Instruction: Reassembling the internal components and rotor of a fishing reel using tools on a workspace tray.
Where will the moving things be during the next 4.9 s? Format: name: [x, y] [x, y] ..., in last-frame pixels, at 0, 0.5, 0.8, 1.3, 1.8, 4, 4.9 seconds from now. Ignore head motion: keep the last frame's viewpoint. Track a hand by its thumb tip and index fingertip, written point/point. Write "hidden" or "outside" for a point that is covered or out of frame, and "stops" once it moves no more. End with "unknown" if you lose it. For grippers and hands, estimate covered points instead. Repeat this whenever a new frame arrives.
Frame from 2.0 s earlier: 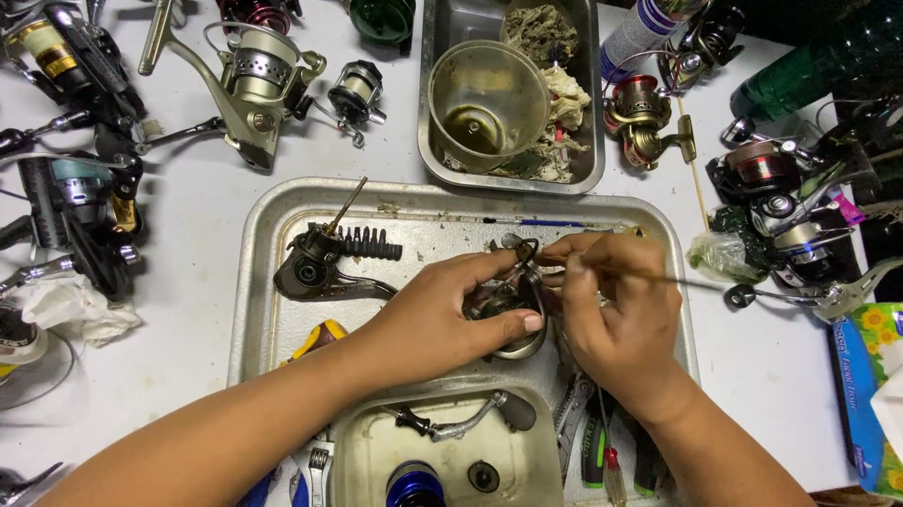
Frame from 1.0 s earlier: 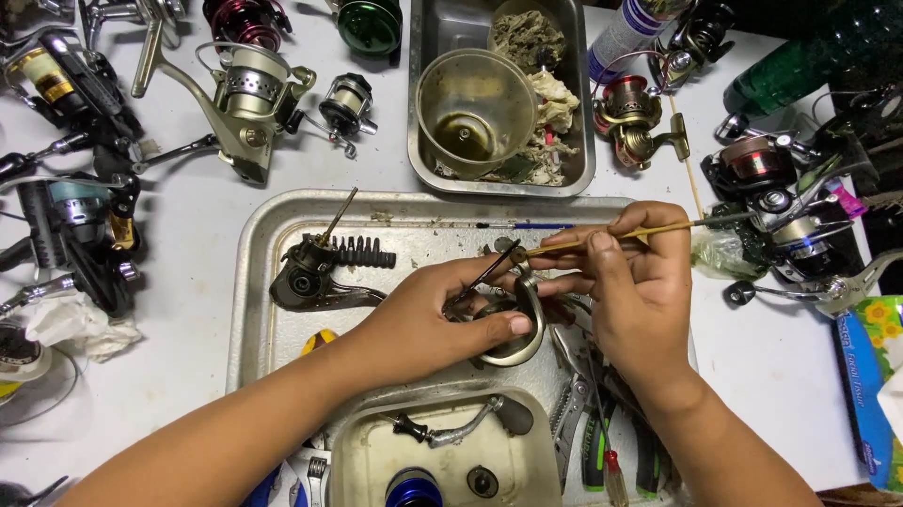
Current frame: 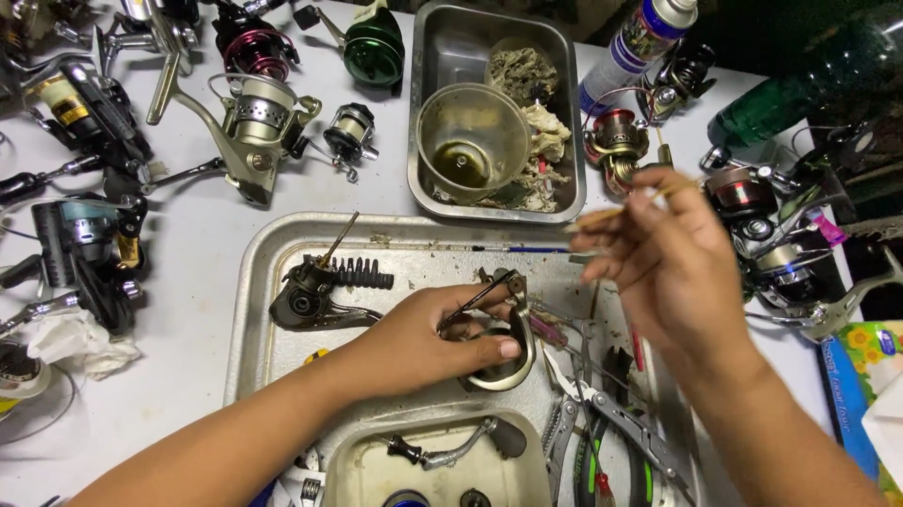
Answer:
fishing reel rotor with bail wire: [497, 341] [490, 343] [489, 339] [484, 329] [479, 316] hidden hidden
thin wooden stick: [628, 208] [543, 95] [548, 95] [675, 202] [593, 297] [602, 306] [602, 306]
left hand: [513, 346]/[520, 299] [511, 344]/[517, 315] [509, 340]/[517, 309] [499, 330]/[497, 275] [484, 323]/[488, 269] unknown
right hand: [632, 200]/[628, 185] [516, 112]/[506, 94] [520, 110]/[510, 92] [646, 218]/[632, 196] [594, 319]/[588, 286] [636, 344]/[621, 318] [628, 199]/[606, 163]

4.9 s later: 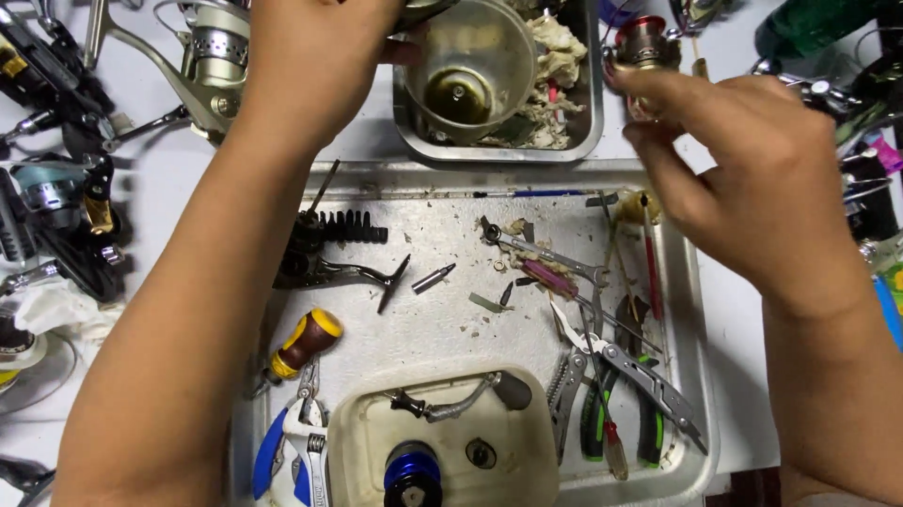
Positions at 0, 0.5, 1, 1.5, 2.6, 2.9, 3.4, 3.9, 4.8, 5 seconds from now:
fishing reel rotor with bail wire: hidden hidden [440, 39] [446, 59] [414, 55] [397, 31] [405, 45] [405, 47] [386, 33] [378, 30]
small red-handled brush: [552, 93] [552, 93] [552, 93] [552, 93] [552, 93] [552, 93] [552, 93] [544, 8] outside [498, 2]
right hand: [651, 124]/[624, 79] [604, 136]/[574, 71] [747, 141]/[740, 96] [763, 242]/[797, 192] [695, 193]/[691, 175] [645, 77]/[636, 60] outside/[590, 19] [543, 28]/[550, 41] outside [534, 18]/[504, 1]

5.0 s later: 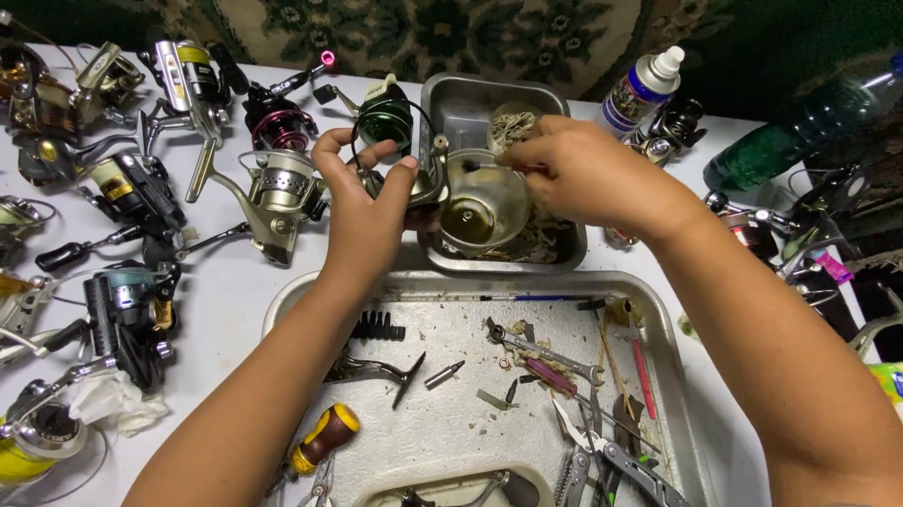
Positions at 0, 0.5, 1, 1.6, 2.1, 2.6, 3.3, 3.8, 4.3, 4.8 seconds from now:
fishing reel rotor with bail wire: [415, 180] [423, 183] [432, 189] [452, 211] stops
small red-handled brush: [505, 165] [524, 155] [548, 142] [549, 193] [533, 203] [532, 210] [543, 208] [545, 204] [542, 210] [541, 210]
left hand: [405, 161]/[354, 135] [412, 167]/[362, 136] [437, 188]/[383, 135] [469, 223]/[435, 157] stops
right hand: [532, 174]/[508, 160] [498, 196]/[489, 193] [545, 142]/[548, 128] [534, 196]/[539, 191] [520, 211]/[518, 208] [527, 218]/[519, 216] [532, 216]/[522, 215] [526, 206]/[522, 202] [519, 209]/[517, 206] [518, 209]/[513, 207]

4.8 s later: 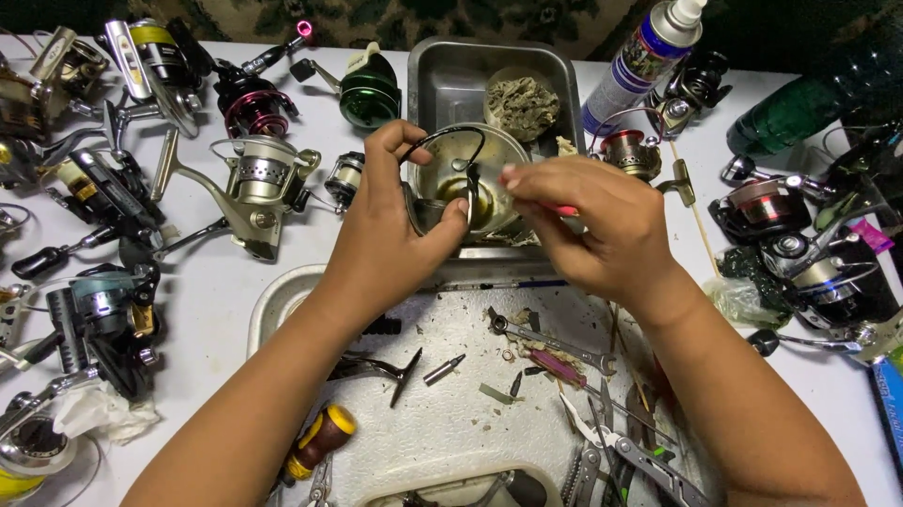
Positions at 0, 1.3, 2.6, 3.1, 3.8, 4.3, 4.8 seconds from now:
fishing reel rotor with bail wire: [440, 200] [438, 199] [443, 202] [445, 205] [444, 208] [441, 205] [417, 190]
small red-handled brush: [536, 196] [531, 205] [543, 183] [543, 181] [546, 198] [544, 200] [498, 201]
left hand: [456, 209]/[419, 137] [451, 205]/[408, 134] [457, 212]/[421, 142] [463, 216]/[430, 145] [464, 217]/[431, 146] [460, 215]/[424, 143] [431, 190]/[381, 123]
right hand: [512, 194]/[505, 193] [526, 219]/[515, 214] [520, 188]/[525, 177] [520, 186]/[528, 172] [518, 194]/[527, 187] [514, 197]/[515, 193] [484, 209]/[487, 198]

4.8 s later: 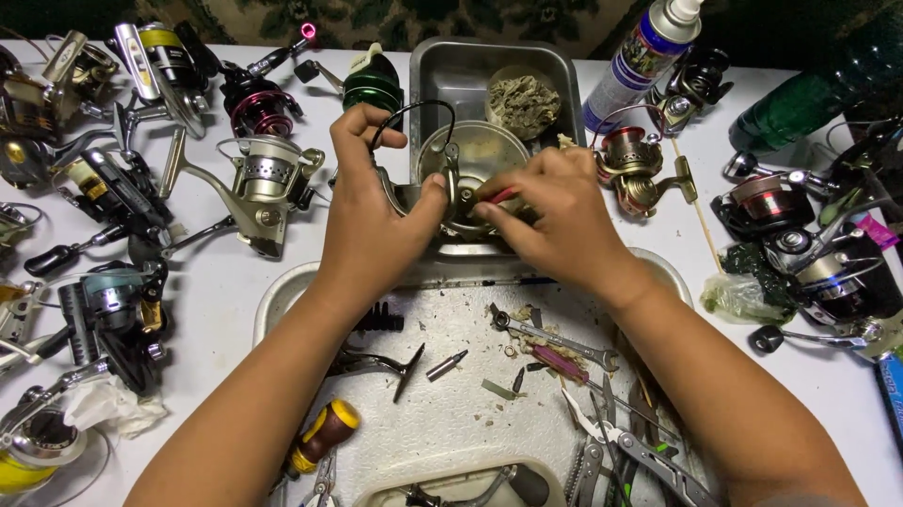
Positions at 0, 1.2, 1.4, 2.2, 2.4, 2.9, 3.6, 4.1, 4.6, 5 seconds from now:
fishing reel rotor with bail wire: [419, 186] [438, 201] [439, 203] [437, 199] [439, 200] [439, 199] [474, 167] [478, 149] [441, 143] [418, 180]
small red-handled brush: [499, 197] [532, 197] [531, 192] [529, 188] [527, 194] [547, 171] [435, 162] stops
crumpled stained white tissue: [564, 142] [564, 142] [564, 142] [564, 142] [564, 142] [564, 142] [564, 142] [564, 142] [564, 142] [573, 181]
left hand: [433, 185]/[383, 120] [457, 209]/[420, 137] [458, 210]/[422, 139] [451, 202]/[410, 131] [453, 206]/[411, 133] [450, 205]/[410, 132] [490, 185]/[480, 98] [504, 156]/[481, 97] [451, 112]/[409, 43] [413, 165]/[367, 106]
right hand: [485, 205]/[488, 194] [509, 194]/[510, 190] [510, 186]/[510, 187] [509, 183]/[509, 185] [511, 185]/[512, 186] [526, 163]/[531, 162] [561, 157]/[576, 107] [622, 246]/[621, 226] [601, 208]/[594, 195] [556, 176]/[572, 154]

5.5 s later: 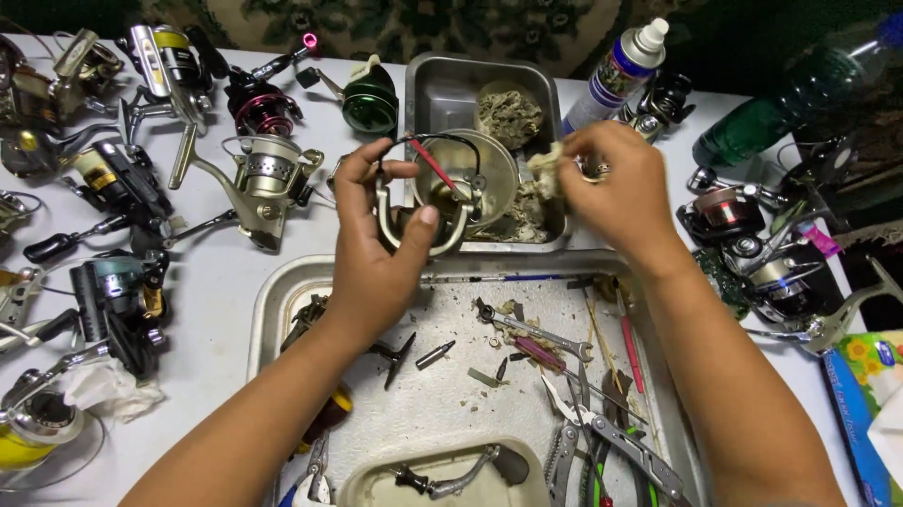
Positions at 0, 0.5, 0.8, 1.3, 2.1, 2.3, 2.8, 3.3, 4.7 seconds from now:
fishing reel rotor with bail wire: [423, 218] [455, 244] [469, 258] [476, 266] [471, 266] [469, 261] [463, 251] [485, 271] [473, 270]
crumpled stained white tissue: [545, 169] [518, 207] [513, 219] [517, 232] [521, 262] [526, 263] [520, 254] [517, 250] [512, 244]
left hand: [428, 212]/[387, 147] [463, 249]/[438, 176] [488, 276]/[476, 209] [498, 285]/[491, 219] [491, 284]/[477, 207] [487, 278]/[468, 198] [477, 262]/[450, 186] [495, 293]/[490, 235] [488, 285]/[469, 214]
right hand: [564, 162]/[563, 163] [505, 226]/[503, 218] [508, 237]/[516, 211] [511, 242]/[511, 226] [513, 250]/[529, 236] [512, 245]/[516, 242] [517, 242]/[520, 236] [505, 239]/[505, 233] [515, 243]/[520, 247]

